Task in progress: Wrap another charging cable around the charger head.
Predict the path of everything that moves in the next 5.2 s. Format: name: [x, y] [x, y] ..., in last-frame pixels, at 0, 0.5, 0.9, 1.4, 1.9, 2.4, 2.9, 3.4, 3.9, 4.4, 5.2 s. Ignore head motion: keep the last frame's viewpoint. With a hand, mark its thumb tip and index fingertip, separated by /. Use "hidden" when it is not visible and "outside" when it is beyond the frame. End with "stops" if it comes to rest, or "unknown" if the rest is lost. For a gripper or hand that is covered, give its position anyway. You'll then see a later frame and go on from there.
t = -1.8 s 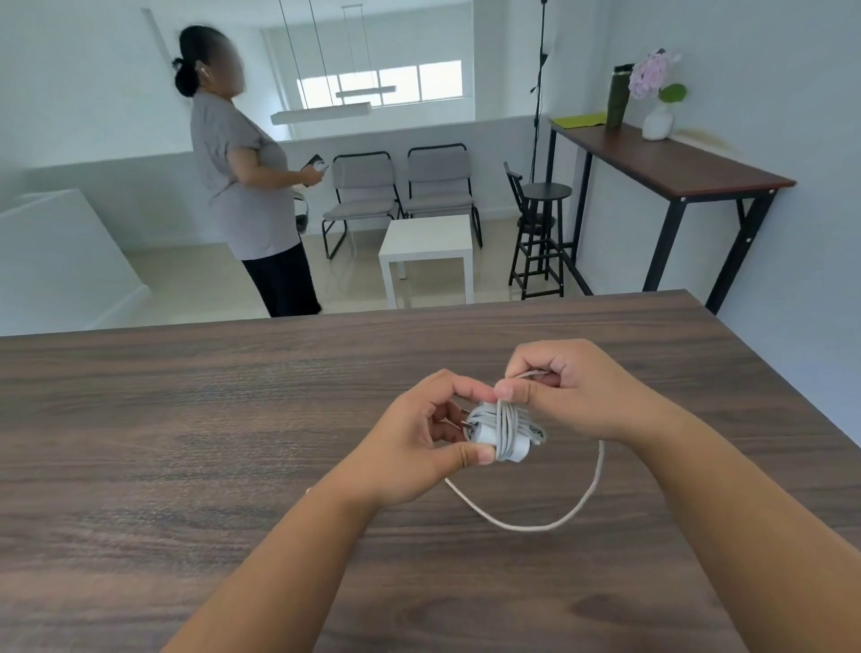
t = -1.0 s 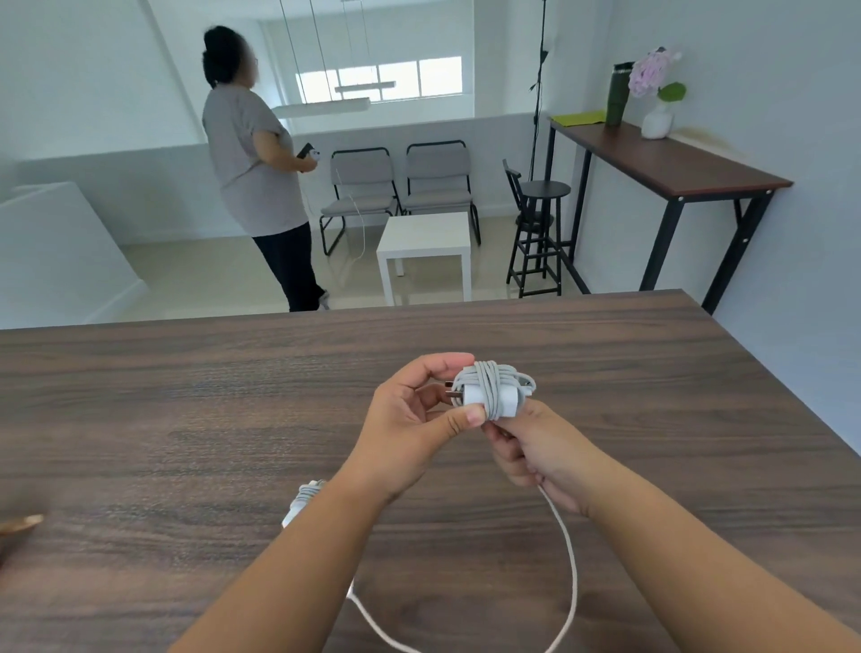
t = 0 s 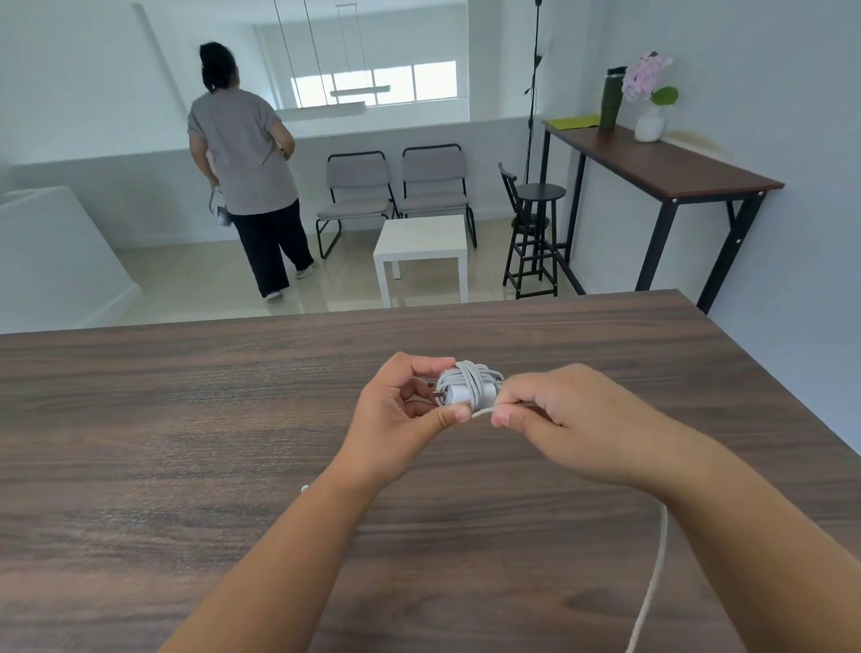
white charger with cable: [470, 386] [492, 418] [503, 412] [492, 402] [456, 373] [460, 390] [471, 387] [461, 396] [464, 415] [459, 410] [449, 394]
left hand: [471, 411]/[453, 364] [492, 438]/[488, 385] [485, 434]/[475, 368] [477, 424]/[470, 358] [455, 391]/[436, 348] [454, 405]/[447, 363] [451, 367]/[474, 375] [451, 387]/[461, 352] [475, 441]/[464, 390] [482, 435]/[461, 392] [489, 428]/[457, 370]
right hand: [496, 409]/[505, 430] [487, 380]/[497, 395] [491, 361]/[495, 383] [490, 407]/[474, 404] [468, 423]/[466, 435] [486, 384]/[478, 390] [503, 382]/[494, 389] [493, 393]/[487, 401] [493, 396]/[501, 403] [485, 395]/[478, 400] [485, 406]/[474, 389]

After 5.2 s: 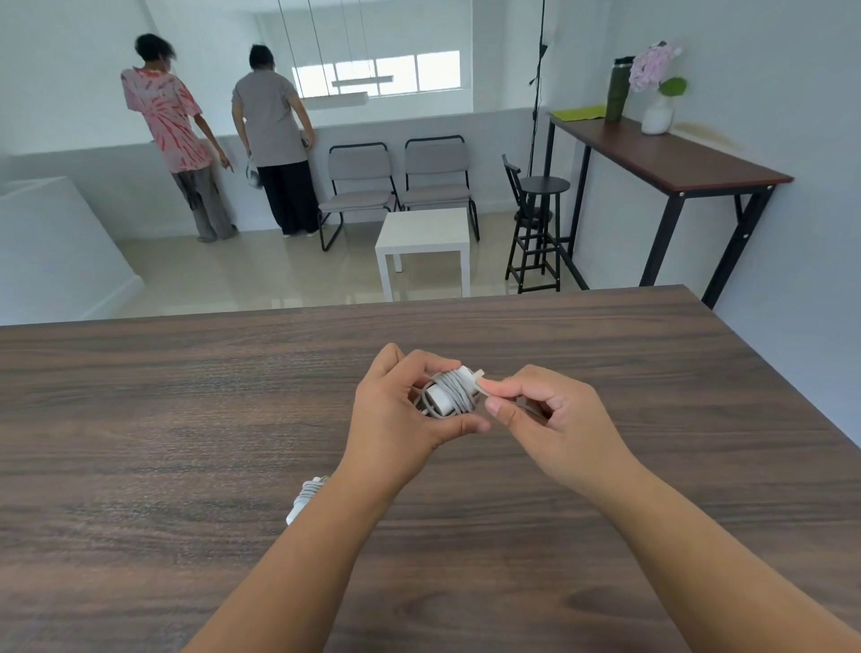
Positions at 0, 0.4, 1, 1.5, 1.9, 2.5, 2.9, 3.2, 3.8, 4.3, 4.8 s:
white charger with cable: [452, 392] [460, 383] [461, 381] [465, 382] [469, 380] [465, 398] [470, 402] [466, 400] [460, 382] stops
left hand: [493, 426]/[461, 367] [492, 399]/[460, 366] [468, 389]/[454, 367] [476, 394]/[458, 365] [472, 388]/[464, 358] [456, 404]/[471, 372] [468, 409]/[480, 374] [464, 407]/[473, 373] [459, 385]/[463, 366] [443, 365]/[485, 376] [450, 370]/[482, 379]
right hand: [489, 404]/[478, 387] [486, 410]/[487, 403] [487, 403]/[487, 387] [494, 405]/[489, 391] [497, 398]/[495, 401] [511, 394]/[515, 401] [501, 401]/[515, 409] [497, 399]/[510, 406] [482, 397]/[491, 394] [497, 384]/[496, 382] [501, 378]/[497, 366]

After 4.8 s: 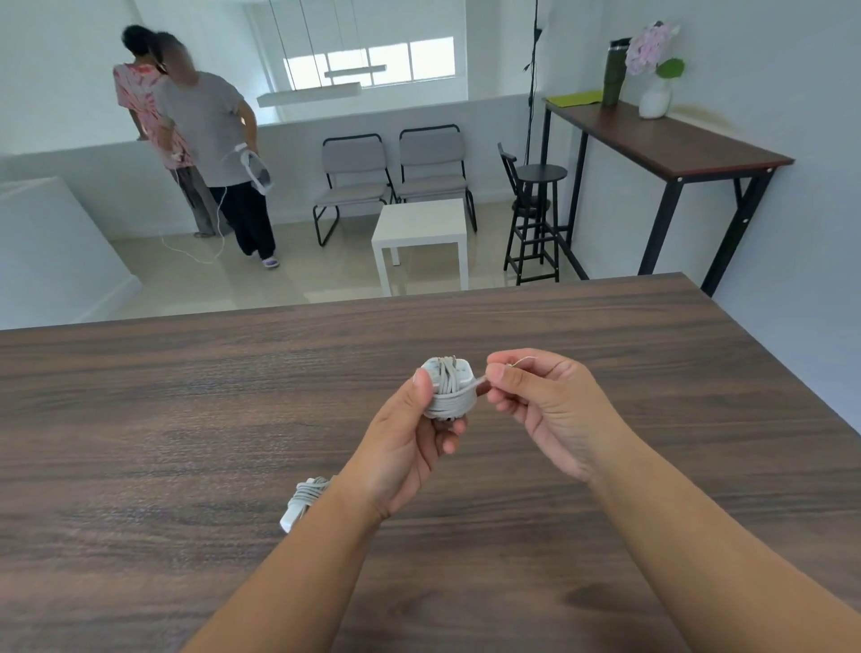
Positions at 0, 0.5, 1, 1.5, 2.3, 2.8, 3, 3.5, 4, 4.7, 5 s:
white charger with cable: [449, 388] [454, 394] [456, 395] [454, 390] [451, 394] [451, 397] [449, 387] [456, 399] [466, 396] [464, 403] [458, 406]
left hand: [439, 370]/[474, 376] [426, 361]/[470, 368] [465, 384]/[470, 367] [463, 396]/[454, 357] [447, 391]/[465, 359] [446, 395]/[470, 363] [452, 391]/[461, 358] [474, 420]/[474, 377] [493, 425]/[478, 377] [489, 431]/[474, 371] [484, 431]/[472, 378]
right hand: [492, 377]/[488, 364] [484, 386]/[478, 380] [484, 378]/[476, 371] [496, 376]/[490, 368] [495, 401]/[492, 384] [497, 406]/[490, 387] [495, 391]/[493, 376] [502, 391]/[493, 379] [508, 382]/[498, 373] [502, 388]/[516, 342] [495, 402]/[500, 353]

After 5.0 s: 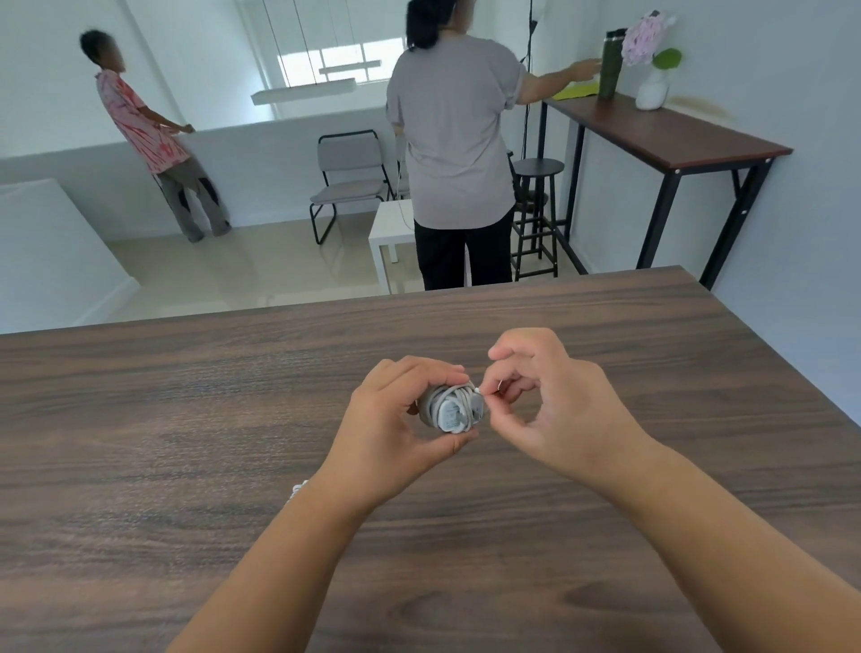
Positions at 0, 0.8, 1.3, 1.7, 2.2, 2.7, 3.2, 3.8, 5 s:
white charger with cable: [452, 407] [458, 408] [464, 414] [467, 413] [449, 402] [434, 417] [440, 421] [429, 411] [435, 421]
left hand: [479, 432]/[467, 378] [481, 434]/[472, 376] [491, 441]/[470, 382] [499, 435]/[482, 380] [471, 413]/[448, 363] [462, 438]/[436, 393] [465, 453]/[424, 375] [456, 436]/[433, 385] [460, 449]/[444, 388]
right hand: [490, 402]/[493, 353] [498, 406]/[490, 388] [491, 398]/[532, 348] [490, 399]/[488, 391] [501, 407]/[493, 372] [463, 418]/[455, 384] [472, 405]/[463, 395] [472, 391]/[465, 383] [463, 405]/[455, 403]

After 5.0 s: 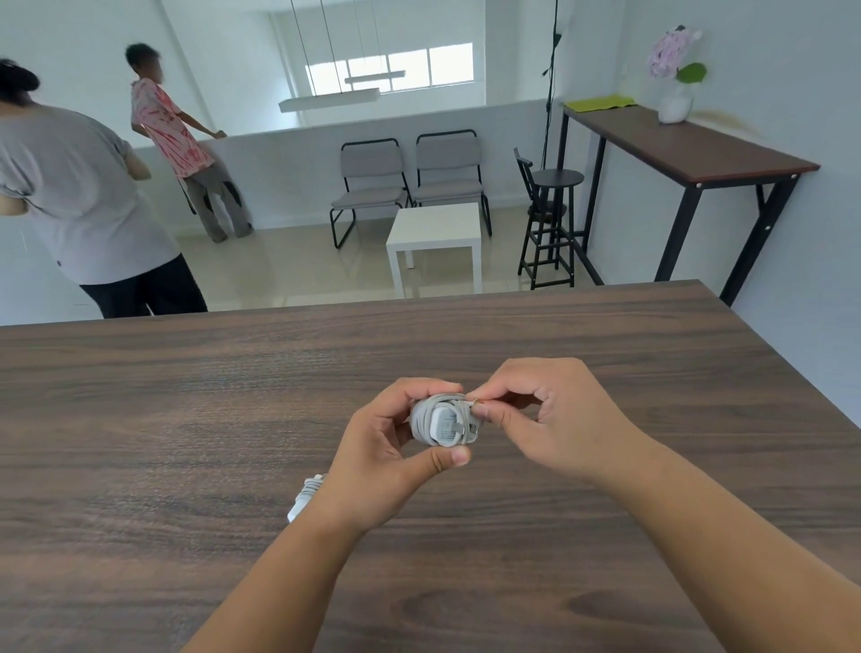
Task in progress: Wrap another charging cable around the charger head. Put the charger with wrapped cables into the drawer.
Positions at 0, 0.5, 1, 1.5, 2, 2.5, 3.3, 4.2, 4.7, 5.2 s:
white charger with cable: [445, 420] [448, 427] [450, 440] [438, 405] [445, 423] [458, 435] [420, 424] [372, 513] [281, 564] [145, 576]
white charger with wrapped cable: [307, 495] [307, 495] [307, 495] [307, 495] [307, 495] [307, 495] [307, 495] [317, 509] [200, 580] [56, 590]
left hand: [469, 448]/[455, 388] [473, 451]/[456, 391] [477, 466]/[462, 409] [453, 426]/[440, 374] [474, 454]/[452, 400] [487, 466]/[467, 408] [401, 418]/[410, 392] [331, 544]/[322, 477] [222, 620]/[201, 545] [75, 623]/[57, 554]
right hand: [474, 405]/[465, 403] [478, 413]/[471, 405] [472, 428]/[470, 423] [499, 375]/[473, 372] [470, 404]/[464, 398] [482, 418]/[472, 415] [424, 451]/[425, 395] [351, 542]/[368, 487] [249, 603]/[281, 537] [91, 612]/[152, 550]

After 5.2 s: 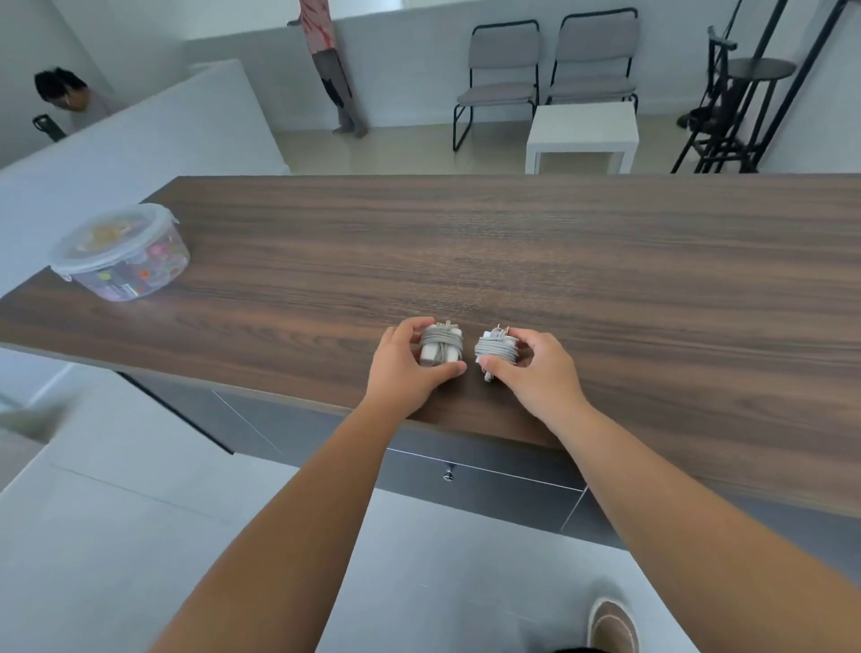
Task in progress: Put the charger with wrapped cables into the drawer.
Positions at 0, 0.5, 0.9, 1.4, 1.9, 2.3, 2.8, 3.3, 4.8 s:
dark gray drawer with metal knob: [449, 478] [449, 478] [449, 478] [449, 478] [450, 478] [453, 478] [451, 481] [443, 500] [434, 537]
left hand: [463, 366]/[433, 320] [453, 355]/[411, 312] [389, 463]/[391, 458] [449, 511]/[445, 526] [445, 459]/[454, 476] [448, 459]/[459, 476] [445, 458]/[452, 482] [439, 488]/[441, 508] [444, 339]/[424, 315]
right hand: [481, 359]/[502, 330] [484, 353]/[519, 322] [496, 520]/[479, 529] [554, 472]/[549, 486] [561, 461]/[553, 477] [562, 459]/[552, 474] [561, 460]/[550, 475] [561, 462]/[548, 475] [525, 339]/[520, 331]

